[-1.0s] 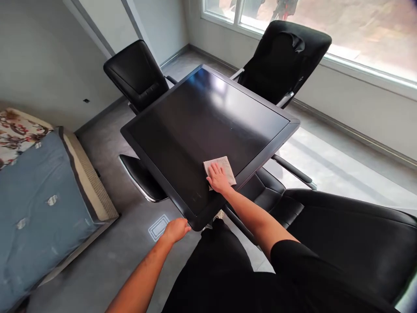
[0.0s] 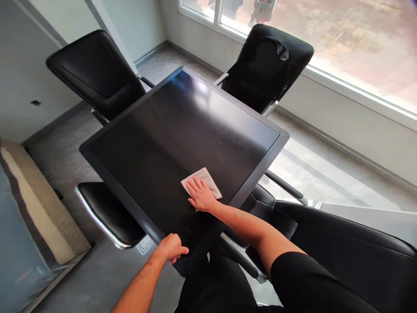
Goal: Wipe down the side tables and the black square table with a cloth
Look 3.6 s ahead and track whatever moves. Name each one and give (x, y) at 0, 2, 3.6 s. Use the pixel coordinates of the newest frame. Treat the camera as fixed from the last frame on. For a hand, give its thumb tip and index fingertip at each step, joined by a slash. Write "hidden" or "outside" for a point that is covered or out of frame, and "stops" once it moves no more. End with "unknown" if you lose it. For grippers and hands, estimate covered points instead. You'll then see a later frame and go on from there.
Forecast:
folded beige cleaning cloth: (201, 187) hidden (133, 172)
left hand: (185, 253)/(178, 258) (176, 220)/(169, 229) (175, 221)/(168, 226)

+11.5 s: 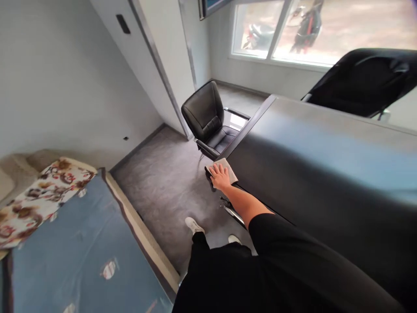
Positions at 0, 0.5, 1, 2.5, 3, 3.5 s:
folded beige cleaning cloth: (222, 172) (277, 192) (238, 165) (330, 116) (271, 117) (255, 132)
right hand: (211, 178)/(210, 169) (267, 181)/(277, 180) (228, 162)/(235, 157) (325, 104)/(333, 118) (261, 112)/(265, 107) (244, 133)/(246, 126)

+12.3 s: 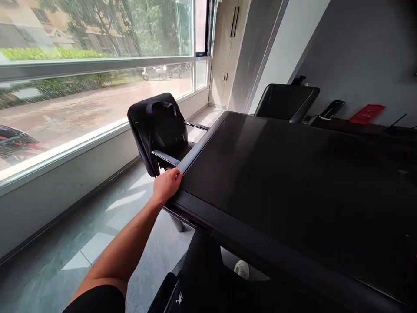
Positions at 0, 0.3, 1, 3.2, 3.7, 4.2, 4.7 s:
folded beige cleaning cloth: hidden (334, 208) (255, 180) (269, 167) outside outside (264, 163)
left hand: (180, 174)/(178, 177) (181, 174)/(179, 176) (187, 165)/(182, 170) unknown

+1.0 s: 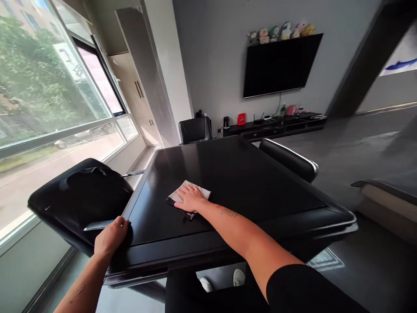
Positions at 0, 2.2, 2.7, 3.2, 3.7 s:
folded beige cleaning cloth: (189, 197) (197, 181) (295, 178) (285, 176) (194, 179)
right hand: (173, 204)/(177, 190) (184, 181)/(188, 177) (284, 170)/(291, 168) (265, 169)/(271, 166) (176, 181)/(182, 175)

